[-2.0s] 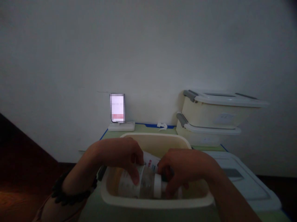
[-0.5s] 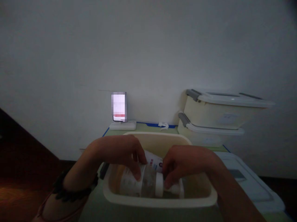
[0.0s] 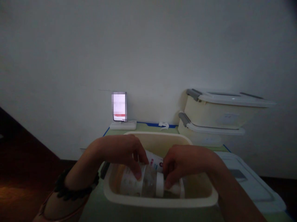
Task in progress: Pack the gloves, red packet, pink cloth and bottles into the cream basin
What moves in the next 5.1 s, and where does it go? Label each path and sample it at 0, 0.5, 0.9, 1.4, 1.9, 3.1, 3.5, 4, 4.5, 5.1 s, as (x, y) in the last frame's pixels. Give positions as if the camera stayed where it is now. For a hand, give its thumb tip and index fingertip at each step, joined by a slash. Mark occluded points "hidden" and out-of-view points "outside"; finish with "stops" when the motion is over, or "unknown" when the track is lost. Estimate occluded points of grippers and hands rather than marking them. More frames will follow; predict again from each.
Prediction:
clear pump bottle with white label: (148, 182) (148, 182) (148, 182) (148, 182) (148, 182) (148, 181) (148, 180) (144, 178) (143, 188) (145, 188)
cream basin: (160, 172) (160, 172) (160, 172) (160, 172) (160, 172) (160, 172) (160, 172) (158, 171) (157, 181) (159, 181)
left hand: (141, 181)/(149, 168) (141, 182)/(149, 168) (141, 182)/(149, 167) (142, 182)/(149, 167) (141, 182)/(150, 168) (141, 177)/(147, 166) (139, 149)/(141, 146) (147, 134)/(147, 137) (149, 138)/(151, 142) (149, 138)/(148, 143)
right hand: (166, 192)/(165, 183) (166, 192)/(164, 182) (166, 192)/(164, 182) (166, 193)/(165, 183) (166, 192)/(165, 182) (166, 190)/(167, 182) (166, 187)/(164, 178) (143, 187)/(143, 168) (138, 208)/(142, 179) (155, 207)/(161, 187)

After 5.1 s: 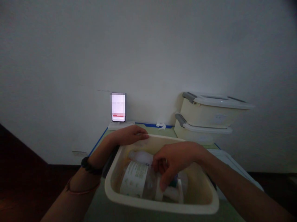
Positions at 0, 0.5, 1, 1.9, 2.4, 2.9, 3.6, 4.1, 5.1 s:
clear pump bottle with white label: (148, 183) (147, 187) (149, 173) (144, 166) stops
cream basin: (161, 177) (157, 177) (157, 167) (151, 161) stops
white pump head with tube: (161, 126) (161, 126) (161, 126) (160, 123) (159, 126) (163, 126) (173, 127) (169, 131) (161, 130)
left hand: (150, 137)/(148, 143) (149, 138)/(144, 145) (147, 132)/(142, 138) (139, 127)/(138, 135) (139, 128)/(140, 134) (140, 128)/(140, 134) (154, 121)/(162, 111) (160, 122)/(163, 121) (154, 125)/(155, 127)
right hand: (160, 198)/(163, 182) (164, 202)/(164, 184) (156, 187)/(156, 172) (158, 122)/(158, 120) (157, 129)/(157, 126) unknown

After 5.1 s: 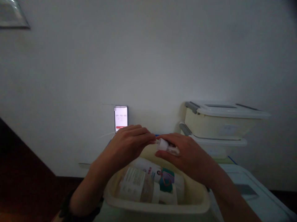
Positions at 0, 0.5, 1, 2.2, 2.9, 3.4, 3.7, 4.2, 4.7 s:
white pump head with tube: (163, 145) (164, 140) (165, 139) (177, 154) (166, 160) (165, 162) hidden hidden hidden
left hand: (154, 142)/(155, 143) (154, 140)/(156, 137) (155, 139)/(156, 137) (144, 138)/(146, 131) (141, 155)/(145, 156) (139, 156)/(142, 161) (142, 159)/(145, 164) (144, 158)/(146, 160) (143, 144)/(144, 141)
right hand: (156, 153)/(155, 141) (159, 148)/(160, 135) (160, 147)/(161, 136) (173, 155)/(171, 155) (166, 167)/(161, 159) (170, 165)/(164, 165) (166, 163)/(160, 158) (163, 161)/(159, 160) (165, 159)/(162, 154)

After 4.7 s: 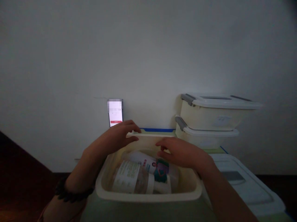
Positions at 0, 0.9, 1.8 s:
white box lid with grey handle: (233, 179) (229, 186) (238, 176)
left hand: (137, 138)/(139, 135) (132, 131)/(130, 132) (136, 127)/(137, 127)
right hand: (159, 151)/(157, 147) (207, 171)/(204, 165) (227, 164)/(217, 153)

